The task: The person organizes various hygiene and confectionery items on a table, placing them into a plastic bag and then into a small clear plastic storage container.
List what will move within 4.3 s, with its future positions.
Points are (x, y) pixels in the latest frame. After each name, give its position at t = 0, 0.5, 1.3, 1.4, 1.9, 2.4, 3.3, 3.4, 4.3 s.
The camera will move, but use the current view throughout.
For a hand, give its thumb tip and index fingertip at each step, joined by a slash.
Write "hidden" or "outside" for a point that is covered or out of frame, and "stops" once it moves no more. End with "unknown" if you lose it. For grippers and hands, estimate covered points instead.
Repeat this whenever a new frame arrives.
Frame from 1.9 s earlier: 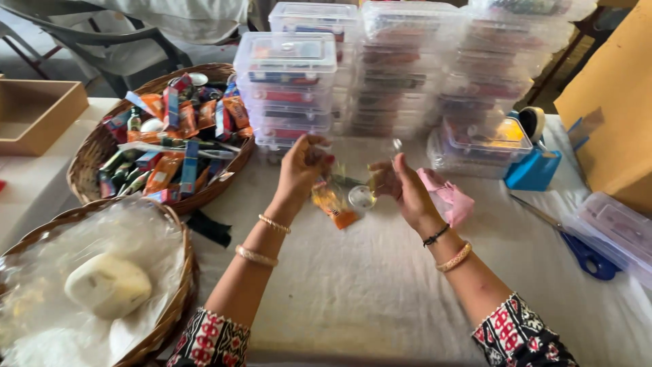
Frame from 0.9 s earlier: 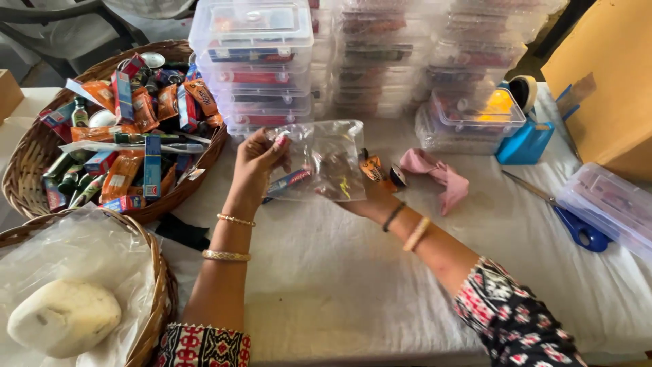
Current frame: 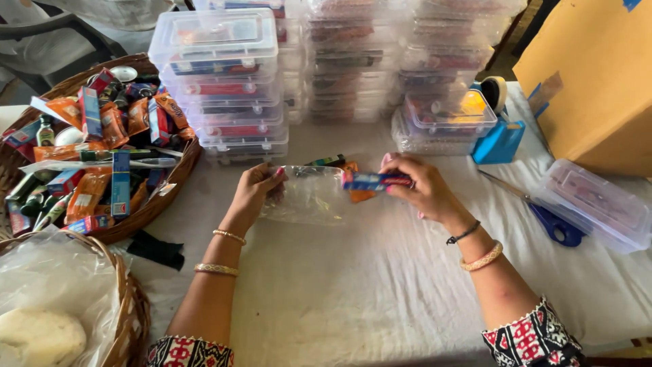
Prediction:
clear plastic bag: (306, 195) (310, 187) (301, 183) (299, 183) (307, 187) (306, 200) (310, 203) stops
blue and red toothpaste box: (375, 182) (368, 192) (363, 194) (361, 194) (342, 203) (308, 214) stops
left hand: (281, 171)/(283, 179) (309, 200)/(302, 178) (328, 201)/(319, 195) (327, 199)/(319, 194) (334, 200)/(329, 196) (281, 175)/(277, 169) (286, 174)/(283, 174) stops
right hand: (390, 183)/(387, 168) (382, 201)/(379, 184) (376, 200)/(369, 184) (373, 201)/(365, 183) (349, 212)/(345, 191) (336, 223)/(335, 186) (359, 212)/(348, 182) (356, 214)/(349, 186) (338, 219)/(339, 197)

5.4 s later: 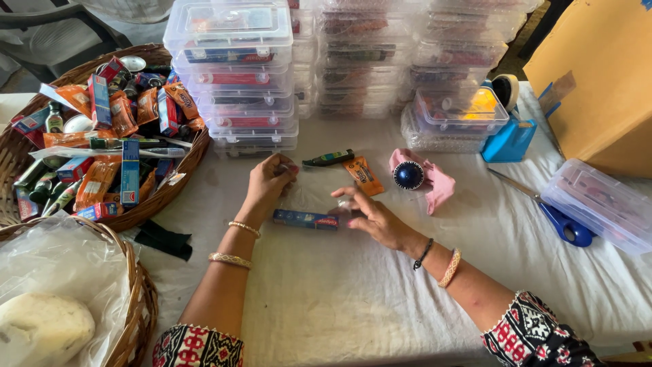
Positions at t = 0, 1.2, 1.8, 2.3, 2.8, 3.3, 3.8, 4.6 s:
blue and red toothpaste box: (306, 219) (291, 213) stops
small dark green bottle: (329, 159) (382, 162) (347, 180) (319, 194) (299, 198) (289, 199) stops
orange sachet: (364, 175) (364, 175) (364, 175) (364, 175) (364, 175) (364, 175) (367, 177) (332, 183)
left hand: (296, 170)/(294, 168) (287, 171)/(286, 175) (287, 171)/(285, 173) (287, 170)/(285, 171) (287, 168)/(284, 169) (286, 169)/(283, 167) (281, 168)/(280, 164) (281, 165)/(278, 163)
right hand: (348, 223)/(335, 195) (379, 165)/(376, 157) (372, 167)/(364, 163) (349, 185)/(345, 180) (345, 184)/(340, 174) (376, 153)/(373, 144) (375, 184)/(376, 166) (348, 188)/(358, 168)

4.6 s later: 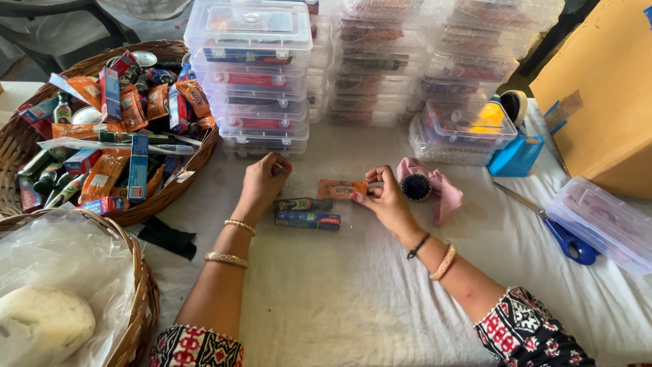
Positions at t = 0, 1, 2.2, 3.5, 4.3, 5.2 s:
clear plastic bag: (310, 198) (310, 196) (310, 198) (312, 201) (312, 201) (353, 195)
round dark blue tin: (415, 187) (415, 187) (360, 206) hidden (367, 184) (367, 184)
left hand: (289, 169)/(286, 166) (277, 172)/(277, 166) (285, 171)/(283, 167) (356, 221)/(345, 180) (305, 178)/(298, 159) (343, 225)/(344, 182)
right hand: (356, 195)/(366, 176) (346, 189)/(343, 167) (353, 212)/(360, 190) (352, 191)/(352, 183) (346, 191)/(345, 177) (399, 169)/(407, 161)

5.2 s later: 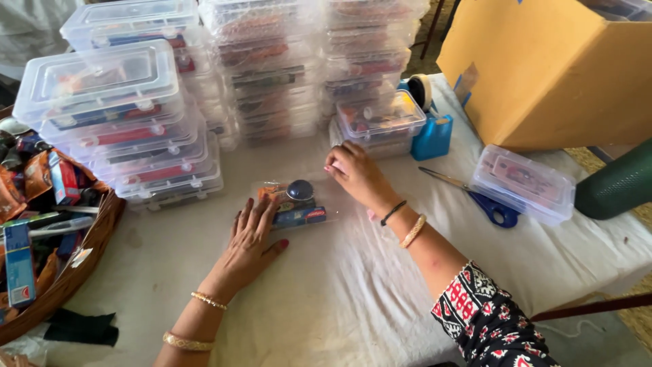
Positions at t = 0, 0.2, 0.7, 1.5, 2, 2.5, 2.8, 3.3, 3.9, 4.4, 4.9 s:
pink cloth: (373, 212) (353, 184) (424, 209) (529, 200) (557, 204) (519, 202) (390, 245) (402, 236) stops
clear plastic hinged container: (523, 183) (523, 183) (523, 183) (509, 186) (489, 188) (414, 215) (361, 232) (304, 233) (316, 188) (328, 186) (326, 191)
left hand: (285, 243)/(274, 200) (283, 244)/(263, 195) (270, 246)/(243, 201) (388, 242)/(385, 221) (461, 208)/(436, 184) (398, 217)/(385, 206) (345, 224)/(337, 198) (278, 197)/(280, 187) (335, 253)/(313, 198) (319, 247)/(306, 193) (301, 224)/(295, 186)
right hand: (326, 172)/(332, 164) (352, 192)/(349, 174) (419, 200)/(417, 193) (527, 208)/(518, 187) (536, 201)/(546, 183) (489, 191)/(480, 172) (370, 223)/(375, 183) (351, 198)/(349, 169) (346, 183)/(359, 171) (365, 179)/(346, 158) (348, 196)/(343, 156)

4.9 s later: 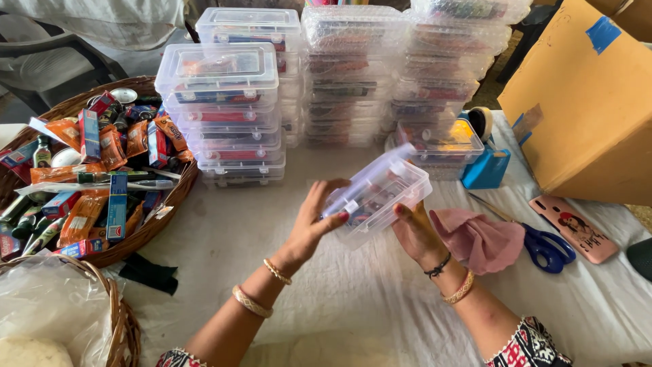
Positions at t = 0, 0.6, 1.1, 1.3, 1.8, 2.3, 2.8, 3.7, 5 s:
clear plastic bag: (362, 207) (362, 207) (362, 207) (362, 207) (341, 206) (357, 197) (410, 183) (341, 227) (353, 232)
blue and red toothpaste box: (343, 223) (343, 223) (343, 223) (343, 223) (342, 218) (358, 208) (418, 206) (342, 244) (354, 245)
small dark green bottle: hidden hidden hidden hidden (339, 206) (365, 200) (411, 190) (339, 231) (347, 234)
orange sachet: (325, 198) (325, 198) (325, 198) (325, 198) (327, 195) (343, 187) (389, 169) (323, 216) (338, 221)
round dark blue tin: (351, 197) (351, 197) (351, 197) (351, 197) (351, 194) (366, 183) (420, 164) (343, 214) (358, 221)
clear plastic hinged container: (377, 198) (362, 196) (367, 185) (345, 185) (333, 213) (333, 215) (338, 215) (347, 216) (347, 216)
left hand: (353, 223)/(350, 187) (286, 176)/(307, 179) (312, 182)/(316, 172) (275, 168)/(287, 165) (278, 171)/(289, 173) (280, 174)/(288, 174) (292, 188)/(298, 180) (327, 204)/(322, 185) (346, 238)/(332, 215)
right hand: (399, 206)/(397, 169) (398, 214)/(400, 163) (403, 201)/(400, 164) (407, 197)/(399, 159) (371, 193)/(377, 184) (384, 179)/(389, 167) (447, 158)/(455, 147) (369, 216)/(362, 200) (372, 227)/(362, 208)

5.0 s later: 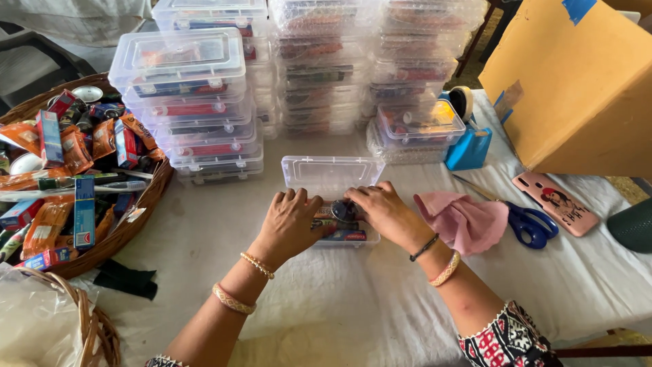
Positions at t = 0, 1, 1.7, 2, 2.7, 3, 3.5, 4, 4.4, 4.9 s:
clear plastic bag: (339, 222) (335, 224) (335, 224) (335, 224) (340, 224) (328, 200) (419, 123) (435, 117) (423, 114) (423, 114)
blue and red toothpaste box: (341, 236) (337, 239) (337, 239) (337, 239) (338, 238) (331, 212) (420, 137) hidden hidden hidden
small dark green bottle: (334, 224) (330, 228) (330, 228) (330, 228) (334, 227) (323, 203) hidden hidden hidden hidden
orange sachet: (324, 212) (318, 213) hidden hidden (326, 214) (308, 192) hidden hidden hidden hidden
round dark blue tin: (344, 211) (344, 212) (344, 212) (344, 212) (349, 213) (337, 185) (418, 114) (435, 109) (426, 109) hidden
clear plastic hinged container: (333, 207) (336, 219) (334, 221) (337, 221) (342, 220) (331, 193) (422, 121) (432, 115) (423, 115) (423, 115)
left hand: (333, 229)/(318, 206) (327, 239)/(318, 200) (326, 269)/(332, 197) (324, 269)/(333, 196) (317, 260)/(334, 200) (312, 238)/(320, 180) (395, 158)/(407, 105) (408, 145)/(413, 101) (357, 200)/(351, 172) (358, 210)/(350, 185)
right hand: (359, 216)/(347, 198) (376, 220)/(391, 217) (353, 256)/(369, 241) (355, 254)/(368, 243) (363, 206)/(384, 220) (375, 204)/(378, 205) (363, 214)/(373, 218) (364, 216)/(375, 220) (360, 219)/(373, 220) (577, 59)/(579, 62)

